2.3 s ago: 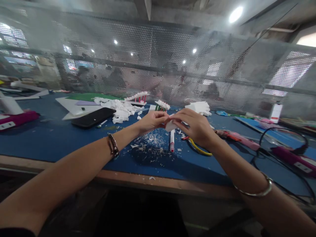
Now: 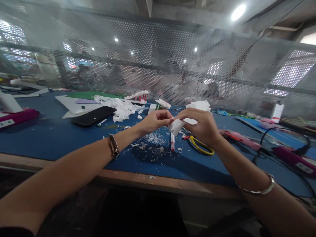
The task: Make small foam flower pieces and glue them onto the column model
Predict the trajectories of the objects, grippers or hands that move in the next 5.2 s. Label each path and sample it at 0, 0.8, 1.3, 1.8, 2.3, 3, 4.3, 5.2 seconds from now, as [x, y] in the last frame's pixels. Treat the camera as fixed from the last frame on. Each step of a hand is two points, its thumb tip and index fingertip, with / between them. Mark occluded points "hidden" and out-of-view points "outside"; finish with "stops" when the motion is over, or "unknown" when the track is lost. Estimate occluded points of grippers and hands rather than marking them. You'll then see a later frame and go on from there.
small white foam flower piece: [176, 126] [181, 121] [181, 121] [176, 120] [176, 120] [174, 119] [173, 123] [175, 124]
left hand: [175, 122]/[171, 123] [176, 117]/[178, 119] [178, 119]/[179, 118] [176, 117]/[177, 117] [176, 116]/[177, 114] [175, 113]/[178, 115] [174, 115]/[178, 116] [175, 119]/[178, 121]
right hand: [177, 122]/[176, 123] [178, 117]/[183, 118] [178, 117]/[182, 116] [178, 116]/[176, 116] [180, 116]/[180, 116] [179, 116]/[178, 113] [178, 120]/[173, 118] [177, 117]/[178, 120]

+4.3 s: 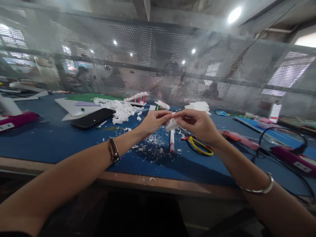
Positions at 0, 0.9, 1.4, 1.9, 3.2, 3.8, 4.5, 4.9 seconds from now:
right hand: [177, 121]/[172, 119] [176, 118]/[177, 121] [178, 119]/[176, 118] [179, 118]/[175, 118] [179, 118]/[174, 118] [178, 117]/[181, 120] [178, 121]/[182, 120] [177, 123]/[178, 120]

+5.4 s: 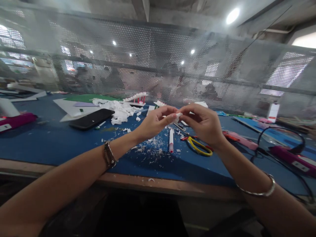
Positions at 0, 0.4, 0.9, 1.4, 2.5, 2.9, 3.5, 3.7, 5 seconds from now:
small white foam flower piece: [178, 117] [176, 118] [174, 115] [175, 117] [175, 117] [175, 121] [176, 122] [175, 123] [176, 126]
left hand: [178, 115]/[179, 116] [178, 121]/[178, 126] [177, 119]/[177, 122] [177, 118]/[177, 122] [177, 120]/[179, 128] [176, 115]/[180, 122] [175, 116]/[181, 118] [174, 117]/[176, 120] [176, 121]/[181, 120]

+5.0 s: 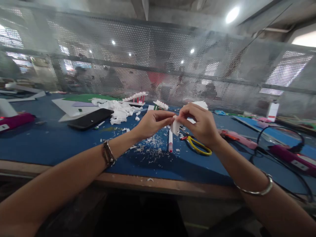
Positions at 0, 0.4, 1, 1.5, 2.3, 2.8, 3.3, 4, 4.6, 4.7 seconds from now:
small white foam flower piece: [176, 125] [176, 118] [177, 117] [178, 114] [177, 119] [179, 130] [171, 117] [170, 113] stops
pink hot glue gun: [235, 137] [235, 137] [235, 137] [235, 137] [235, 137] [235, 137] [222, 123] [198, 99] stops
left hand: [175, 121]/[181, 119] [180, 120]/[181, 118] [176, 119]/[179, 112] [179, 118]/[183, 116] [176, 121]/[179, 119] [178, 133]/[181, 132] [170, 121]/[172, 117] [169, 116]/[171, 113] stops
right hand: [176, 118]/[181, 121] [178, 116]/[182, 120] [178, 116]/[183, 118] [180, 116]/[182, 120] [222, 94]/[219, 96] [240, 121]/[240, 128] unknown

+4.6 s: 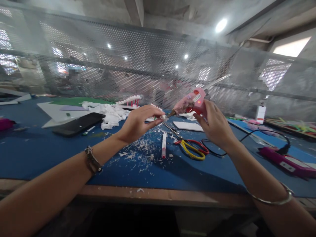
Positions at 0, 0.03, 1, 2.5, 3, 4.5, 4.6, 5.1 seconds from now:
small white foam flower piece: [163, 117] [163, 117] [164, 118] [173, 131] [175, 136] [172, 135] [171, 134] [170, 133]
pink hot glue gun: [191, 102] [191, 102] hidden [222, 139] stops
left hand: [163, 121]/[164, 117] [164, 121]/[165, 117] [162, 117]/[162, 116] [173, 134]/[176, 131] [173, 137]/[177, 136] [175, 134]/[174, 130] [175, 134]/[174, 130] [173, 135]/[171, 131]

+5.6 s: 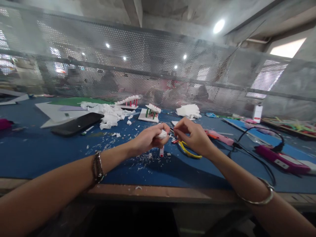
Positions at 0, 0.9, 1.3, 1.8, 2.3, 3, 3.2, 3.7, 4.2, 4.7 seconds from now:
small white foam flower piece: [162, 134] [165, 136] [164, 134] [165, 134] [165, 134] [167, 133] [160, 124] [153, 129] [155, 130] [154, 132]
white pen with pink end: [161, 150] [161, 150] [161, 150] [161, 150] [161, 150] [161, 150] [161, 150] [177, 143] [186, 134] [184, 136]
left hand: [165, 138]/[167, 135] [169, 131]/[167, 137] [167, 132]/[169, 133] [167, 136]/[167, 142] [168, 136]/[170, 145] [167, 126]/[159, 140] [161, 116]/[152, 133] [156, 127]/[146, 132] [156, 129]/[148, 133] [157, 131]/[147, 133]
right hand: [175, 130]/[177, 133] [163, 140]/[163, 136] [168, 135]/[167, 134] [170, 135]/[165, 133] [169, 134]/[167, 134] [165, 139]/[165, 131] [168, 135]/[164, 129] [170, 136]/[169, 139] [183, 130]/[176, 133] [180, 133]/[172, 136]

